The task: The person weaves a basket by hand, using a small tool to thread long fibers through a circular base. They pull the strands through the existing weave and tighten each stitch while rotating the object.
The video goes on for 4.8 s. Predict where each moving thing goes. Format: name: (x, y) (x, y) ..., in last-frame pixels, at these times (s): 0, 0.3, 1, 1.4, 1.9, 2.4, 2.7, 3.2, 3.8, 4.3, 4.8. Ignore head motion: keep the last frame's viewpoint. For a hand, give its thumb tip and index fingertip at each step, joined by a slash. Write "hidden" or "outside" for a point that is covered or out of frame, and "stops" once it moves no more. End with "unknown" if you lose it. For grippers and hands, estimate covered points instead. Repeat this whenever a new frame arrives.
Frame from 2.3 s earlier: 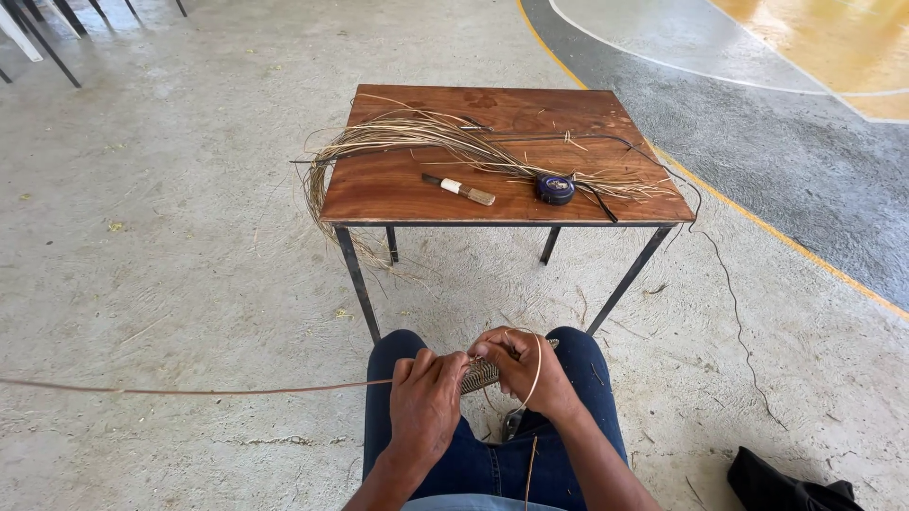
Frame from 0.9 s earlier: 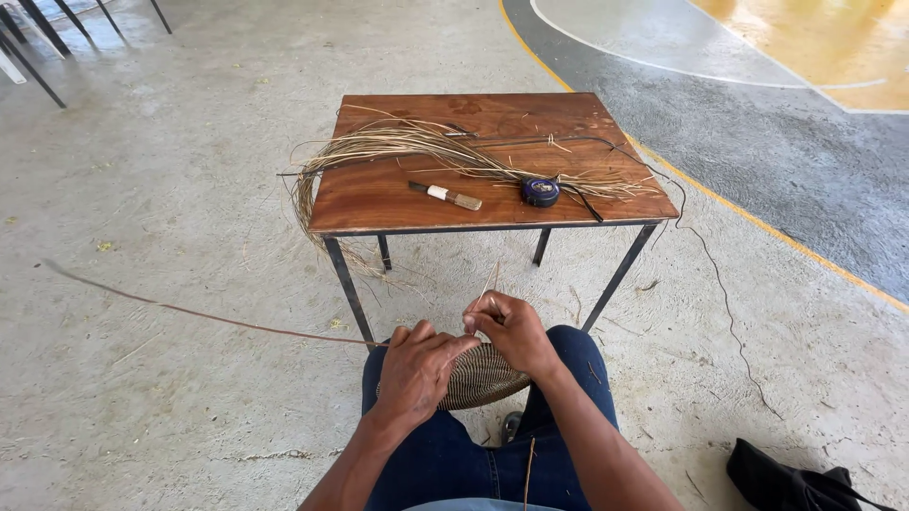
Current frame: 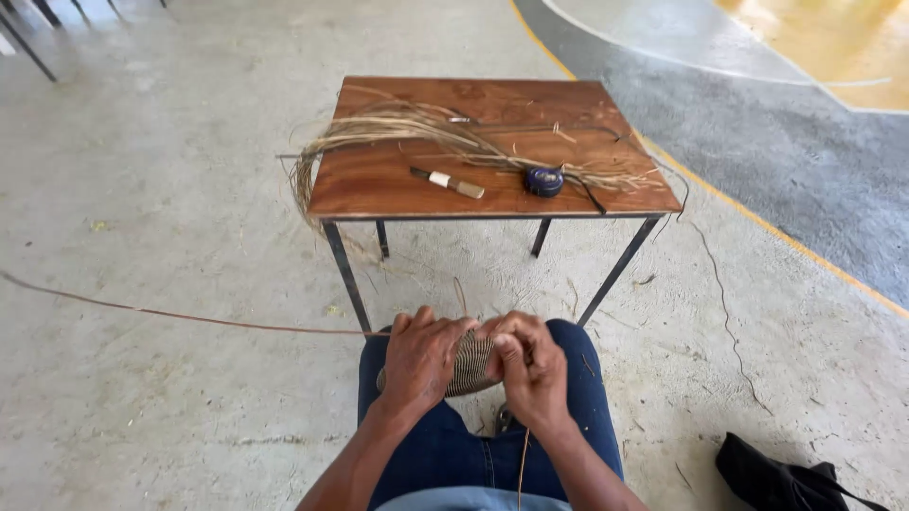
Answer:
thin pale weaving fiber: (462, 298) (512, 361) (538, 357) (535, 360) (505, 358) (510, 343) (514, 341) (511, 333) (497, 295) (473, 305) (487, 351)
small blue-handled awl: hidden (557, 408) (516, 338) (507, 344) hidden hidden hidden hidden hidden hidden hidden
left hand: (459, 338)/(472, 317) (456, 339)/(471, 320) (450, 360)/(455, 340) (455, 365)/(454, 342) (455, 364)/(455, 348) (445, 362)/(407, 362) (445, 368)/(423, 367) (450, 359)/(454, 348) (461, 351)/(482, 330) (455, 343)/(471, 321) (455, 340)/(473, 321)
right hand: (495, 342)/(488, 346) (569, 369)/(550, 385) (488, 330)/(482, 322) (477, 330)/(475, 329) (467, 345)/(462, 346) (479, 362)/(475, 348) (474, 368)/(470, 353) (478, 364)/(484, 335) (486, 319)/(487, 322) (465, 347)/(468, 335) (520, 367)/(508, 369)

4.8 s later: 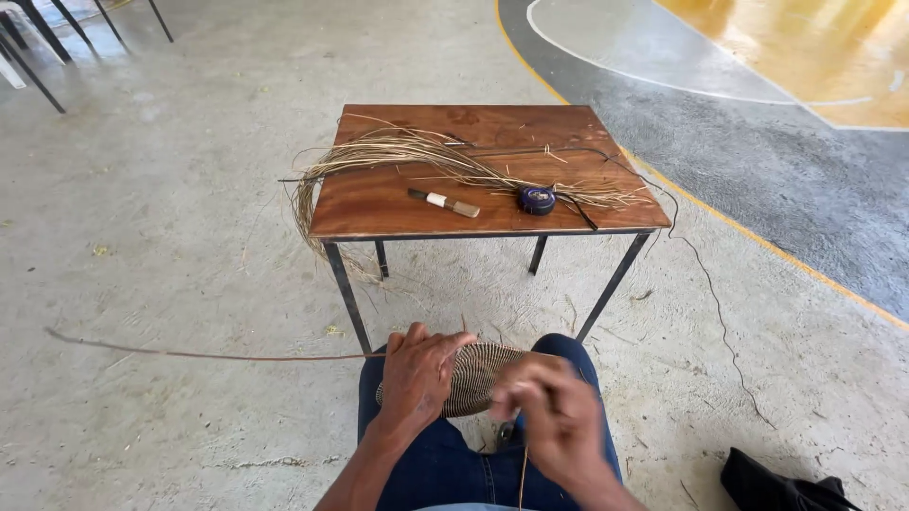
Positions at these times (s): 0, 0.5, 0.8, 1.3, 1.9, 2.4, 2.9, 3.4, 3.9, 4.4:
thin pale weaving fiber: (487, 363) (547, 386) (533, 365) (532, 373) (510, 341) (481, 308) (463, 320) (504, 378) (494, 324) (507, 331)
left hand: (457, 354)/(473, 335) (453, 363)/(459, 346) (451, 369)/(456, 353) (456, 373)/(456, 359) (459, 366)/(461, 355) (454, 370)/(473, 351) (455, 362)/(468, 338) (456, 359)/(468, 338) (458, 367)/(450, 359) (464, 381)/(454, 372)
right hand: (519, 379)/(508, 380) (553, 328)/(537, 314) (484, 339)/(477, 334) (478, 349)/(474, 345) (490, 369)/(489, 355) (472, 329)/(472, 329) (470, 360)/(470, 349) (562, 399)/(552, 394) (511, 449)/(515, 432) (490, 411)/(481, 384)

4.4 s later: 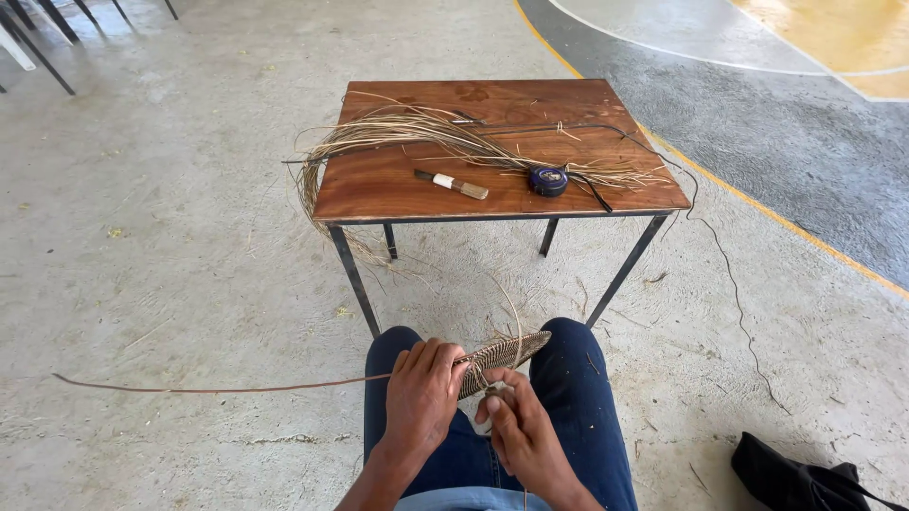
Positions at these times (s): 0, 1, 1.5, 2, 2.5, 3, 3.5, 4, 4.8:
round woven basket base: (480, 363) (496, 362) (495, 356) (494, 348) (500, 351) (502, 355) (505, 355) (507, 355) (469, 394)
thin pale weaving fiber: (513, 318) (564, 357) (571, 350) (549, 344) (559, 345) (539, 344) (539, 344) (591, 359) (539, 465)
small blue-handled awl: hidden hidden hidden hidden hidden hidden hidden (525, 442) (527, 422)
left hand: (468, 368)/(458, 359) (484, 387)/(475, 378) (488, 382)/(473, 371) (490, 384)/(478, 377) (492, 380)/(477, 368) (488, 380)/(476, 370) (489, 382)/(476, 371) (496, 388)/(484, 372) (463, 417)/(439, 408)
right hand: (494, 398)/(486, 372) (494, 413)/(495, 391) (497, 411)/(496, 381) (499, 403)/(500, 382) (498, 412)/(501, 380) (496, 411)/(495, 373) (505, 404)/(497, 377) (508, 404)/(500, 387) (490, 414)/(494, 406)

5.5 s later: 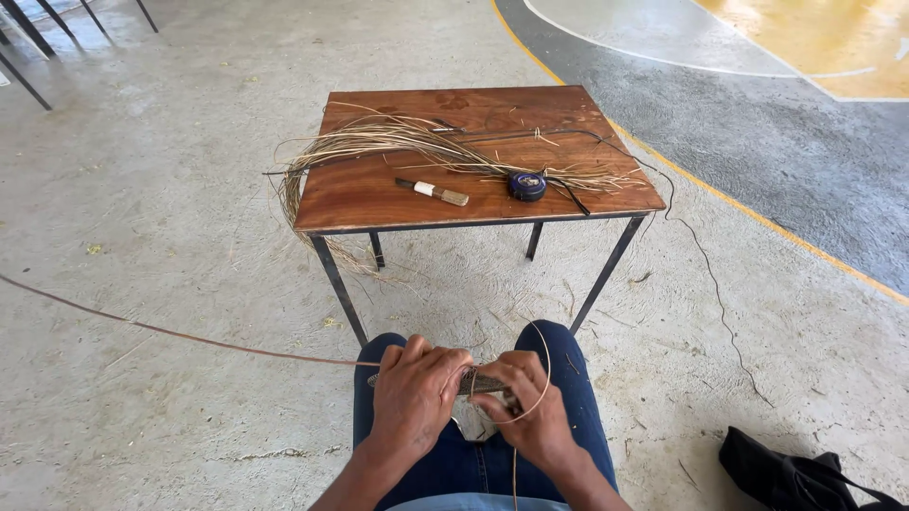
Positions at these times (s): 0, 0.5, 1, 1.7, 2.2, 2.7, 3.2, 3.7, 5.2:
thin pale weaving fiber: (547, 369) (522, 353) (544, 390) (544, 393) (519, 330) (512, 299) (477, 300) (475, 303) (537, 367)
small blue-handled awl: (508, 399) (614, 353) (547, 364) (530, 364) (540, 369) (536, 354) (524, 350) (529, 373) (522, 342)
left hand: (467, 375)/(469, 360) (466, 363)/(468, 356) (472, 373)/(476, 364) (471, 378)/(474, 371) (471, 348)/(473, 344) (474, 361)/(476, 351) (463, 345)/(480, 331) (464, 351)/(483, 330) (466, 361)/(463, 349)
right hand: (476, 397)/(487, 363) (583, 327)/(584, 328) (519, 343)/(514, 335) (497, 355)/(495, 352) (505, 358)/(502, 346) (508, 335)/(509, 339) (499, 340)/(497, 329) (500, 355)/(494, 351) (492, 331)/(490, 326)

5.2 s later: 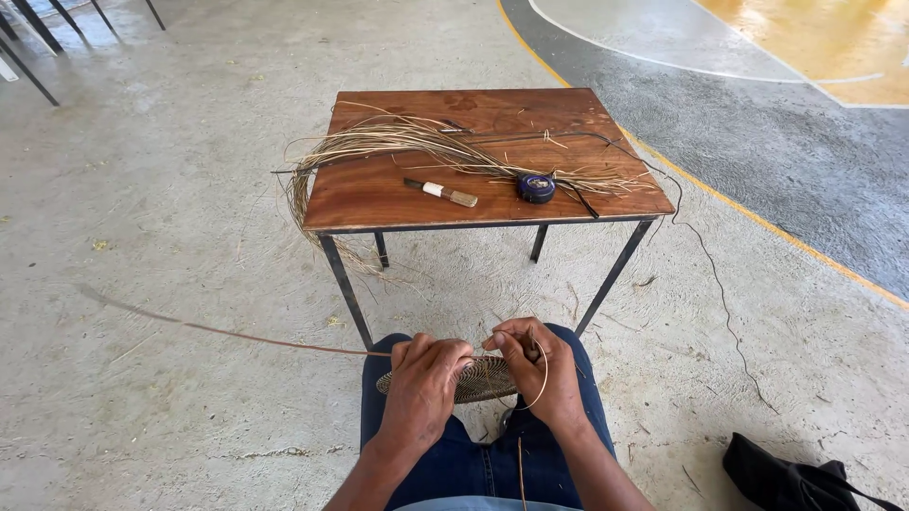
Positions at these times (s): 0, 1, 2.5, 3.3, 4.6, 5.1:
round woven basket base: (472, 379) (478, 385) (485, 378) (483, 380) (488, 381) (490, 372)
thin pale weaving fiber: (545, 373) (543, 380) (504, 313) (563, 402) (544, 383) (521, 310)
small blue-handled awl: (530, 348) hidden (539, 389) (613, 373) hidden (542, 358)
left hand: (474, 366)/(471, 354) (482, 374)/(448, 369) (480, 356)/(509, 342) (474, 363)/(496, 348) (492, 360)/(491, 355) (493, 354)/(494, 343)
right hand: (501, 337)/(498, 332) (500, 370)/(495, 366) (527, 362)/(525, 355) (578, 339)/(567, 327) (502, 357)/(494, 353) (516, 342)/(518, 340)

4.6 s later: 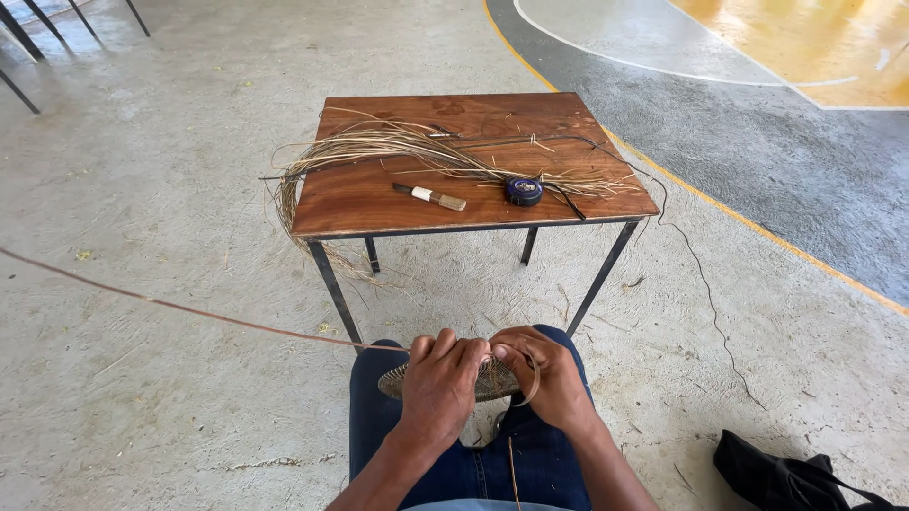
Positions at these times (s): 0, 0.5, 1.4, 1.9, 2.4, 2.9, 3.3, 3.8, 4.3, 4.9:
thin pale weaving fiber: (535, 379) (512, 308) (476, 309) (534, 377) (508, 365) (526, 367) (516, 358) (502, 324) (472, 311) (489, 355)
small blue-handled awl: hidden (533, 355) (541, 376) (616, 434) (529, 353) (521, 350) (520, 358) (517, 368) (530, 371) (547, 376)
left hand: (484, 357)/(483, 353) (485, 352)/(485, 341) (467, 353)/(485, 332) (464, 354)/(482, 336) (466, 362)/(474, 342) (469, 367)/(471, 346) (469, 364)/(469, 351) (467, 359)/(471, 342) (461, 358)/(479, 338) (460, 356)/(476, 335)
right hand: (493, 354)/(486, 351) (507, 340)/(510, 338) (509, 356)/(502, 356) (603, 400)/(598, 393) (499, 337)/(493, 324) (491, 340)/(491, 338) (488, 343)/(479, 344) (491, 352)/(491, 349) (477, 329)/(476, 323) (518, 358)/(511, 358)

